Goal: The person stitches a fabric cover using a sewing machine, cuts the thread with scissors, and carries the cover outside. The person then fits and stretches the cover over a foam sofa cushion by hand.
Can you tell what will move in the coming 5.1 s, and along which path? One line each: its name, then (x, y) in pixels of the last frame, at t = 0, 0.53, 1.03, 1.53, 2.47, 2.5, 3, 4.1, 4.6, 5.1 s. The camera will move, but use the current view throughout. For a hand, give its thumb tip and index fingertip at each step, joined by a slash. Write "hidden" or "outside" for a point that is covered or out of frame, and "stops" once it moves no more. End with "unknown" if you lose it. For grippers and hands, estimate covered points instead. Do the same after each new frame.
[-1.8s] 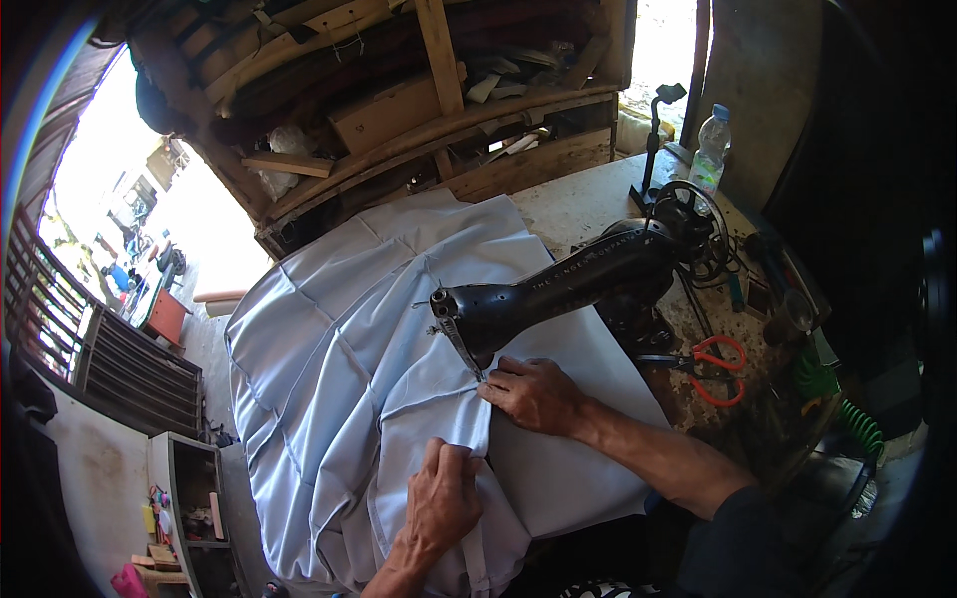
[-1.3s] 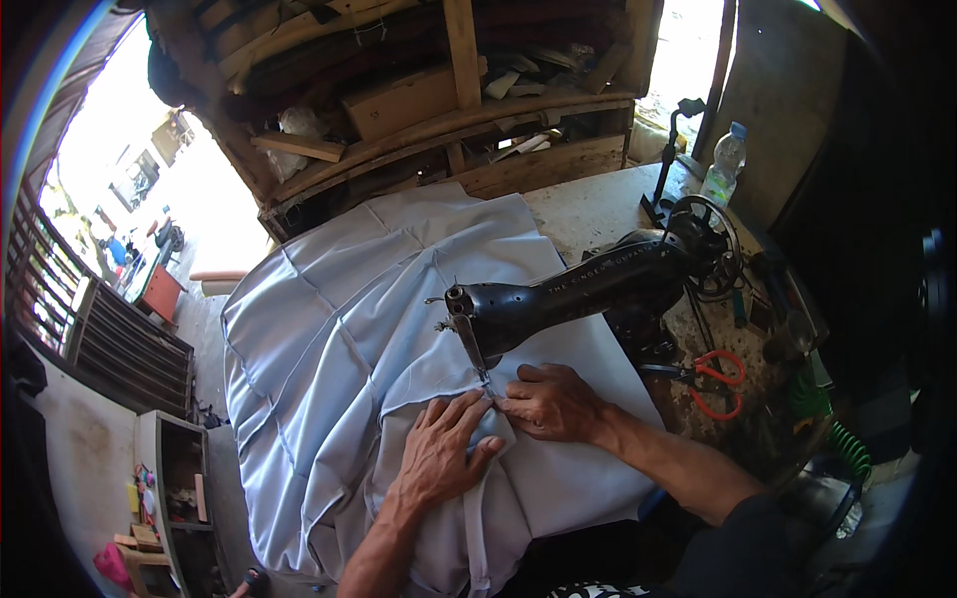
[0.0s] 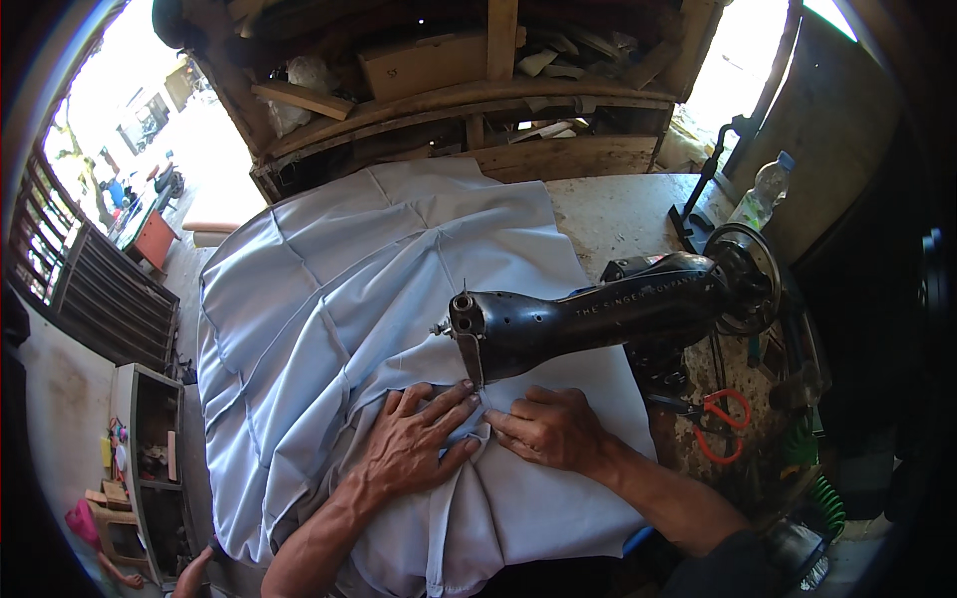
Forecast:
light blue-grey fabric cover: (396, 341) (394, 335) (397, 362) (394, 390) (418, 432) (421, 428) (427, 455) (406, 448) (414, 449) (418, 446)
left hand: (472, 445)/(471, 400) (468, 431)/(466, 394) (491, 536)/(461, 492) (470, 592)/(461, 588) (500, 585)/(501, 572) (497, 583)/(500, 569) (489, 595)/(502, 565) (451, 591)/(456, 575) (466, 594)/(473, 577) (481, 590)/(486, 575)
right hand: (503, 433)/(495, 418) (501, 422)/(491, 405) (501, 435)/(486, 421) (500, 452)/(480, 443) (531, 567)/(522, 552) (530, 568)/(524, 554) (525, 567)/(521, 555) (514, 576)/(512, 562) (519, 541)/(509, 520) (506, 547)/(512, 523)

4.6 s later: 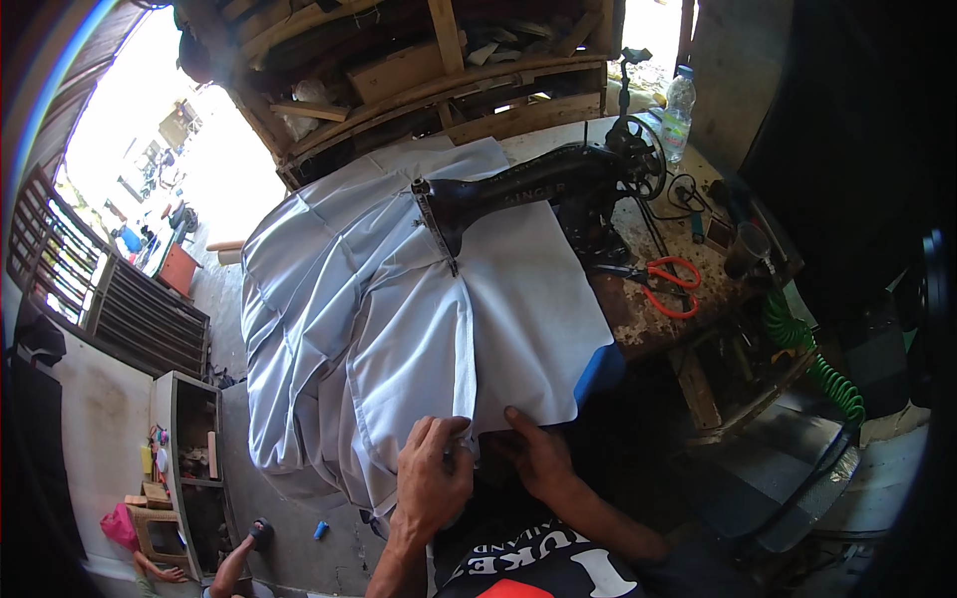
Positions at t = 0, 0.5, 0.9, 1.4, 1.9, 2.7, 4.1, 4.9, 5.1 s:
light blue-grey fabric cover: (411, 320) (414, 319) (417, 319) (412, 309) (414, 304) (418, 306) (411, 297) (394, 295) (393, 297)
left hand: (458, 446)/(462, 426) (472, 445)/(474, 426) (483, 442)/(486, 423) (489, 439)/(492, 419) (493, 431)/(492, 413) (504, 456)/(509, 420) (501, 391)/(483, 350) (514, 405)/(494, 358) (511, 405)/(493, 360)
right hand: (511, 415)/(506, 407) (503, 428)/(507, 406) (501, 421)/(502, 431) (500, 433)/(503, 446) (503, 447)/(504, 452) (512, 447)/(510, 469) (516, 452)/(517, 472) (469, 254)/(454, 245) (475, 265)/(452, 256)

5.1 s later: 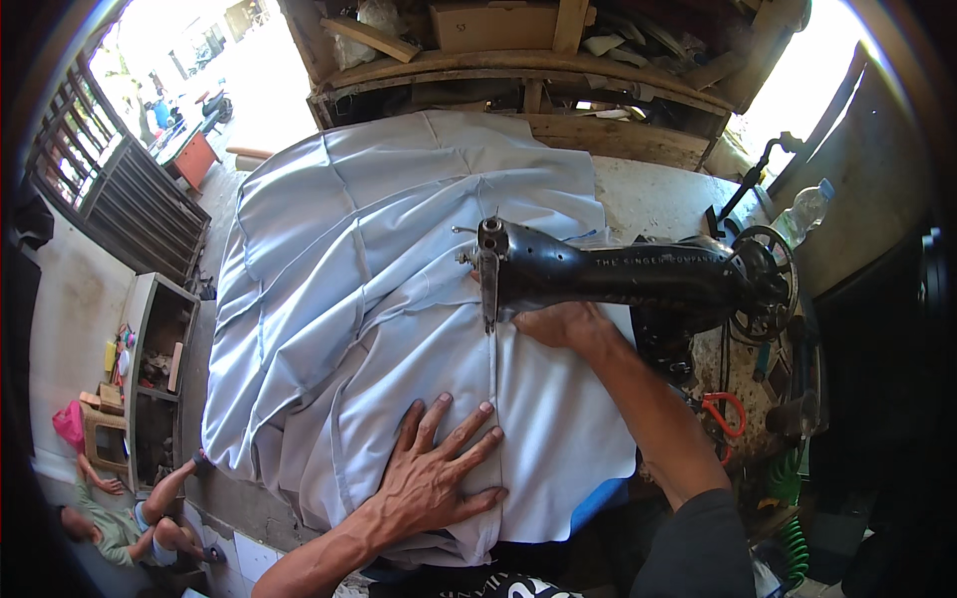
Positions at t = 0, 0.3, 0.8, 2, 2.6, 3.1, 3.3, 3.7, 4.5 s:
light blue-grey fabric cover: (401, 314) (403, 306) (411, 300) (399, 285) (401, 272) (395, 261) (405, 251) (422, 219) (405, 235)
left hand: (500, 495)/(496, 435) (500, 498)/(498, 438) (498, 496)/(493, 435) (490, 449)/(491, 386) (492, 419)/(495, 358) (490, 399)/(477, 344) (499, 395)/(491, 330) (487, 376)/(496, 322) (494, 355)/(475, 283)
right hand: (511, 299)/(486, 276) (514, 298)/(484, 273) (513, 301)/(498, 276) (495, 265)/(482, 232) (491, 225)/(483, 211) (487, 211)/(480, 199) (493, 206)/(486, 195) (480, 192)/(470, 185) (505, 251)/(506, 235)

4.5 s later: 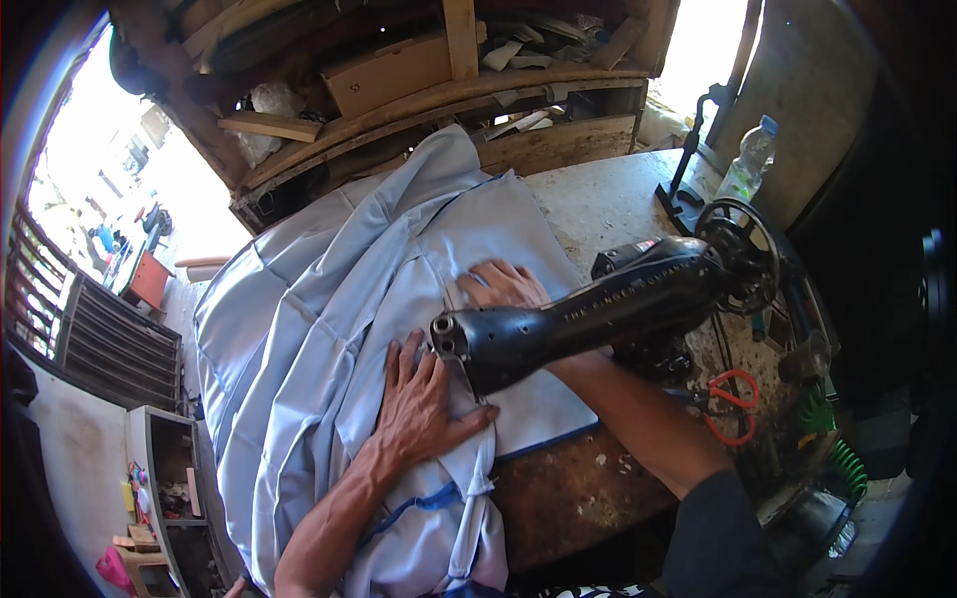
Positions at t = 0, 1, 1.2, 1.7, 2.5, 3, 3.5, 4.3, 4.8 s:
light blue-grey fabric cover: (371, 326) (371, 364) (369, 363) (373, 373) (367, 365) (361, 360) (362, 362) (357, 363) (351, 365)
left hand: (495, 415)/(454, 350) (486, 473)/(487, 454) (484, 481)/(485, 458) (493, 490)/(500, 458) (484, 467)/(491, 436) (471, 442)/(480, 416) (477, 434)/(484, 410) (483, 445)/(491, 422) (481, 433)/(486, 405)
right hand: (473, 309)/(469, 292) (521, 469)/(506, 454) (518, 472)/(506, 455) (531, 468)/(509, 443) (520, 450)/(502, 426) (512, 428)/(494, 406) (486, 341)/(475, 320) (482, 327)/(474, 312) (481, 333)/(476, 297)

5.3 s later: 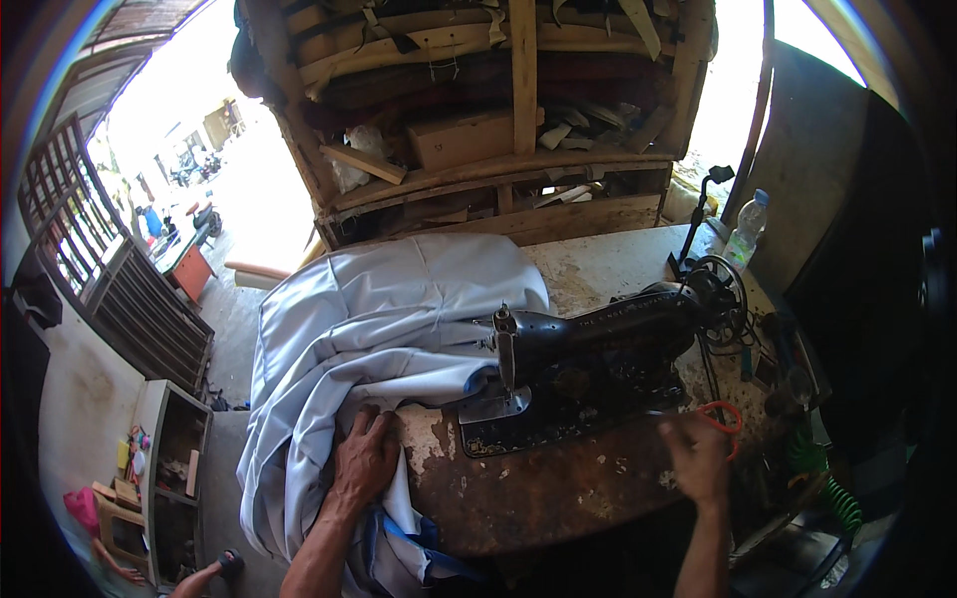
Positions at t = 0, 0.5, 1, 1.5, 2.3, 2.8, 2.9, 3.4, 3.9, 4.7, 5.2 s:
light blue-grey fabric cover: (366, 351) (358, 368) (356, 377) (367, 385) (378, 401) (227, 479) (223, 487) (164, 504) (90, 355) (124, 316) (166, 276)
orange-handled scissors: (706, 422) (652, 480) (415, 479) (660, 457) hidden hidden hidden hidden hidden hidden hidden
left hand: (397, 439)/(397, 414) (350, 346)/(345, 340) (292, 369)/(296, 369) (410, 500)/(372, 469) outside/(312, 592) (117, 577)/(117, 564) (100, 550)/(103, 538) unknown
right hand: (657, 433)/(656, 425) (649, 503)/(658, 476) (422, 493)/(422, 496) (641, 490)/(660, 459) (428, 482)/(396, 426) (261, 577)/(233, 556) (232, 569)/(216, 555) (222, 458)/(217, 441) (132, 252)/(144, 250) (194, 303)/(204, 303) (178, 225)/(182, 224)

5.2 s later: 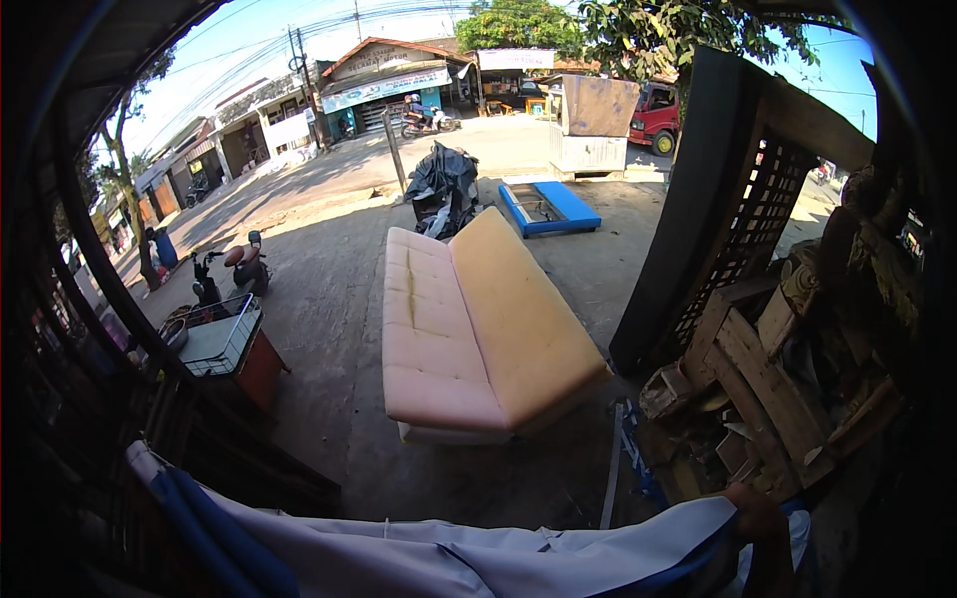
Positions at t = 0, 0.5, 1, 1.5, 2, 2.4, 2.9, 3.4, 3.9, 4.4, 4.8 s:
light blue-grey fabric cover: (449, 561) (365, 211) (379, 145) (416, 304) (432, 332) (438, 350) (444, 363) (436, 345) (440, 335) stops
left hand: (125, 403)/(121, 386) (168, 236)/(166, 227) (160, 231)/(156, 222) (452, 393)/(451, 384) (419, 439)/(415, 440) (397, 404)/(404, 389) (430, 411)/(434, 411) (417, 412)/(424, 401) (273, 400)/(273, 405) (300, 335)/(302, 340) (303, 293)/(304, 297)
right hand: (705, 532)/(683, 520) (515, 115)/(519, 110) (487, 76)/(489, 66) (508, 384)/(515, 380) (537, 440)/(535, 444) (457, 422)/(463, 438) (512, 458)/(517, 462) (487, 459)/(497, 456) (364, 385)/(372, 389) (387, 396)/(390, 400) (383, 274)/(386, 277)

